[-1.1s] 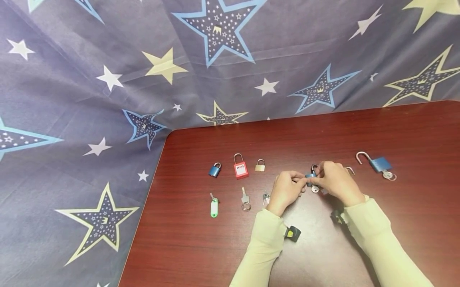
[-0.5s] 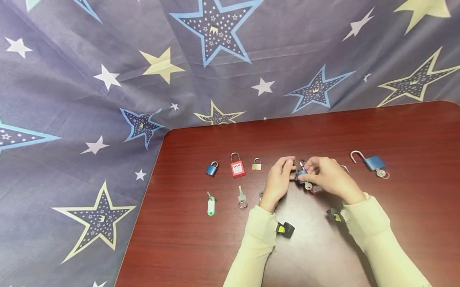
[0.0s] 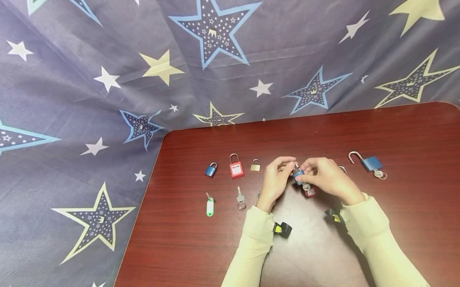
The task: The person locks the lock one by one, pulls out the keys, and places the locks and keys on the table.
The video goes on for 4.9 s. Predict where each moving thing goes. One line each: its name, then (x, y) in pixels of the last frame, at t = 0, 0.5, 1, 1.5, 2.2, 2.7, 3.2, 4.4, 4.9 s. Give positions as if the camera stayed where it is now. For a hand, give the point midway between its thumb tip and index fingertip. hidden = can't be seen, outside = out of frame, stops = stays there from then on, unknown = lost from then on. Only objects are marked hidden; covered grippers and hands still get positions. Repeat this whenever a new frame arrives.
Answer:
medium blue padlock: (298, 174) (301, 165) (298, 163) (294, 162) (292, 160) (288, 160) (287, 159) (280, 165) (280, 165)
key with red tag: (308, 190) (312, 166) (311, 171) (307, 162) (302, 166) (305, 173) (292, 178) (299, 199) (293, 200)
left hand: (288, 161) (284, 161) (282, 159) (280, 157) (279, 156) (275, 153) (277, 156) (270, 159) (270, 160)
right hand: (291, 176) (294, 163) (291, 160) (289, 160) (286, 157) (288, 165) (284, 171) (287, 195) (282, 196)

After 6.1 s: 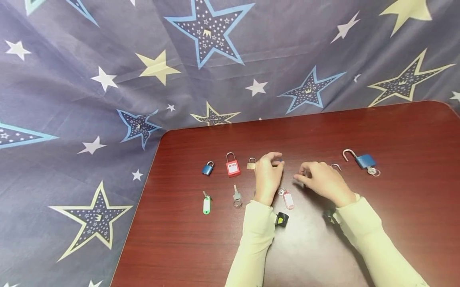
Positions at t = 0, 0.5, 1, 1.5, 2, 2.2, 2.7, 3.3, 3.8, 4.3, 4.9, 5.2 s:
black padlock: (336, 168) (335, 172) (334, 175) (331, 175) (329, 174) (327, 172) (324, 169) (324, 161) (321, 160) (318, 161) (306, 163) (307, 163)
single silver key: (335, 185) (335, 185) hidden hidden hidden hidden (331, 170) (333, 158) (328, 155) (325, 159) (318, 159) (319, 161)
left hand: (276, 158) (300, 161) (313, 172) (311, 171) (312, 159) (310, 157) (300, 157) (303, 165) (302, 166) (295, 162) stops
right hand: (291, 177) (318, 175) (324, 181) (324, 179) (317, 177) (315, 175) (310, 169) (313, 160) (312, 156) (309, 161) (302, 162) (301, 164)

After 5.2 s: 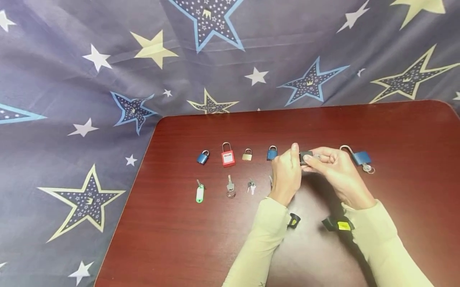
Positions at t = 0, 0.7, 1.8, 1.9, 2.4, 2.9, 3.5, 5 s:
black padlock: (305, 158) (307, 158) (305, 146) (306, 147) (309, 147) (302, 147) (303, 159) (300, 156)
single silver key: (316, 156) (319, 157) (311, 155) (310, 156) (313, 157) (308, 167) (311, 192) (311, 195)
left hand: (289, 156) (289, 154) (297, 151) (296, 151) (298, 149) (292, 150) (294, 160) (317, 157)
right hand: (298, 158) (298, 158) (303, 158) (303, 161) (305, 162) (305, 174) (309, 194) (342, 161)

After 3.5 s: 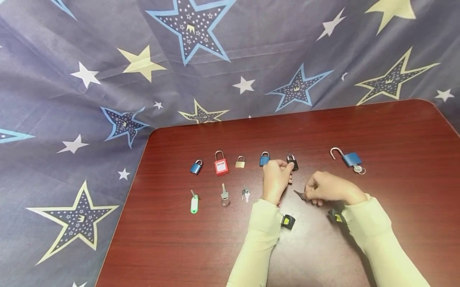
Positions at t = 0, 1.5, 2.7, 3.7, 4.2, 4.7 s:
large blue padlock: (351, 159) (343, 159) (350, 160) (332, 161) (318, 163) (316, 165)
silver key with ring: (359, 169) hidden hidden hidden hidden (323, 177)
left hand: (285, 165) (307, 160) (334, 165) (312, 155) (303, 151) (302, 147)
right hand: (301, 198) (331, 163) (345, 162) (325, 165) (312, 166) (309, 168)

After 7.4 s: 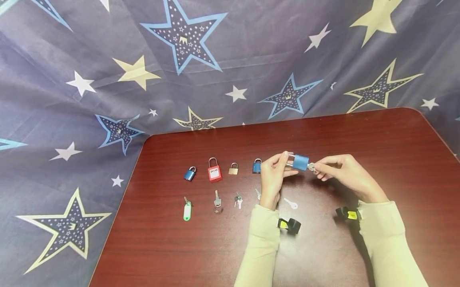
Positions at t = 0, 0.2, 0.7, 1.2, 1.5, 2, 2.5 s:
large blue padlock: (300, 163) (301, 163) (301, 163) (291, 158) (304, 167) stops
silver key with ring: (312, 167) (310, 171) (306, 175) (310, 187) (312, 195) stops
left hand: (284, 153) (287, 156) (289, 157) (280, 154) (293, 161) (300, 166) (299, 167)
right hand: (306, 168) (305, 173) (301, 178) (309, 191) (312, 198) stops

